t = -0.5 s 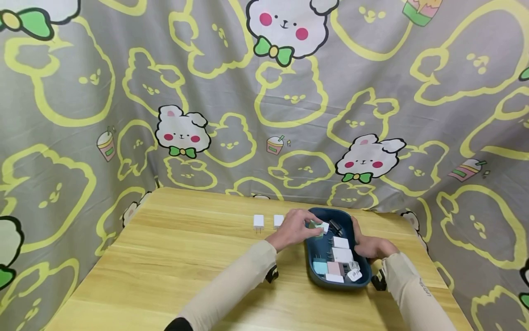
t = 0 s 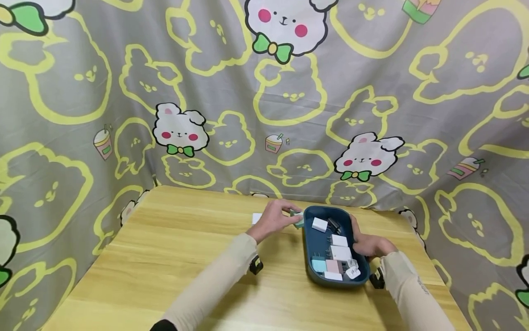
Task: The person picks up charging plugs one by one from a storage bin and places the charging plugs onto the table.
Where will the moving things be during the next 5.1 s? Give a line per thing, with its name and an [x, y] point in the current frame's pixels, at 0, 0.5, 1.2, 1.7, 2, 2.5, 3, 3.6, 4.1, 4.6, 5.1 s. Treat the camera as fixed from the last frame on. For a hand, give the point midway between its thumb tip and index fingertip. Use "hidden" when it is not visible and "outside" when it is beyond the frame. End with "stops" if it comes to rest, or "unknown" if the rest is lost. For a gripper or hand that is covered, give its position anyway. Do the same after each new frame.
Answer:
green charging plug: [297, 220] [271, 216] [247, 218] [239, 222] stops
left hand: [303, 216] [277, 210] [251, 212] [242, 216] [243, 216] [243, 217] [247, 205] [291, 199] [322, 213] [330, 228] [330, 237]

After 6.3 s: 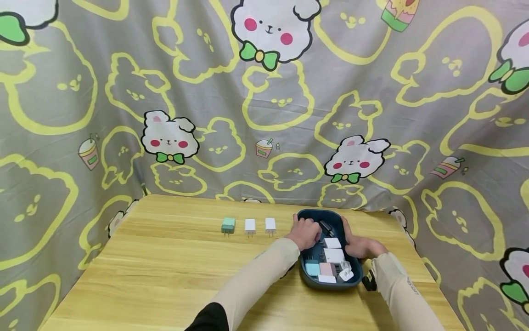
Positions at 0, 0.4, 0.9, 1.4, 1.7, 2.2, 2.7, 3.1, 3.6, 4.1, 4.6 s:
white charging plug: hidden hidden [313, 228] [311, 224] [306, 223] [296, 220] [284, 219] [271, 218] [259, 216] [243, 217] [228, 217]
left hand: [316, 242] [317, 242] [316, 234] [313, 230] [308, 229] [295, 227] [279, 226] [266, 225] [254, 223] [239, 223] [226, 222]

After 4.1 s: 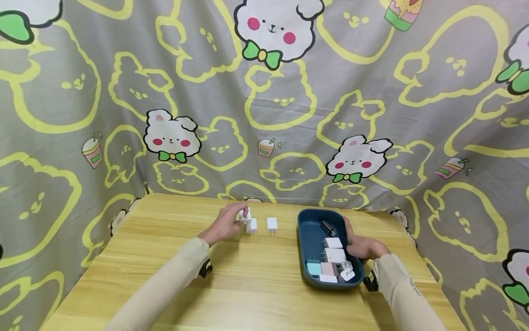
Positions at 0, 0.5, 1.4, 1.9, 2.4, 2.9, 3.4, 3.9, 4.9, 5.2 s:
white charging plug: [245, 216] [230, 216] [213, 221] stops
left hand: [241, 222] [228, 221] [206, 226] [204, 230] [202, 233] [203, 233] [216, 215] [249, 211] [312, 220] [323, 223]

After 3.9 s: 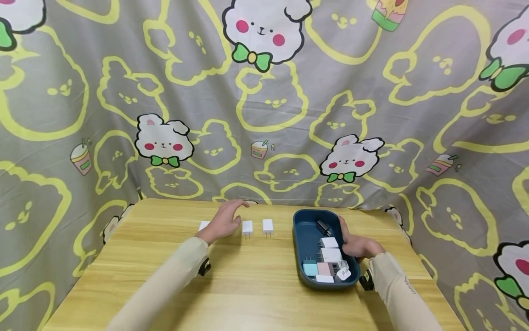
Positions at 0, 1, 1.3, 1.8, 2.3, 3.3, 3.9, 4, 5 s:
left hand: [244, 213] [306, 221] [318, 223] [326, 227] [331, 232] [326, 234] [324, 233] [324, 233] [320, 235]

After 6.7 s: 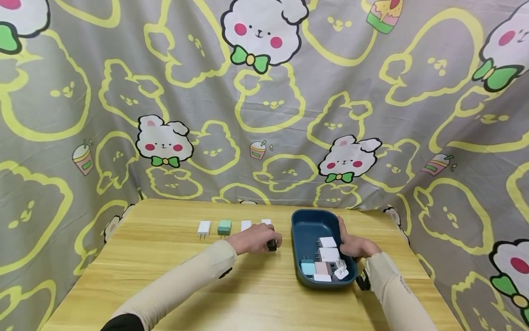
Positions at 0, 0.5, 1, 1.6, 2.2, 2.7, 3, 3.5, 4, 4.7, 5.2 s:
left hand: [274, 252] [269, 258] [268, 262] [276, 257] [301, 256] [305, 259] [305, 260] [309, 265] [309, 266] [321, 252] [322, 250]

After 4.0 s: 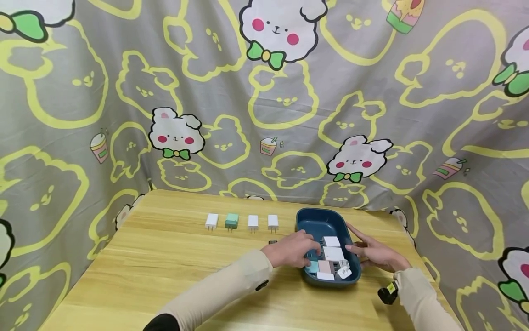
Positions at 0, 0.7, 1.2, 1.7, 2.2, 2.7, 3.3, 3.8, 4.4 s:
left hand: [316, 263] [328, 250] [329, 248] [337, 252] [335, 252] [333, 252] [332, 249] [328, 247] [326, 248]

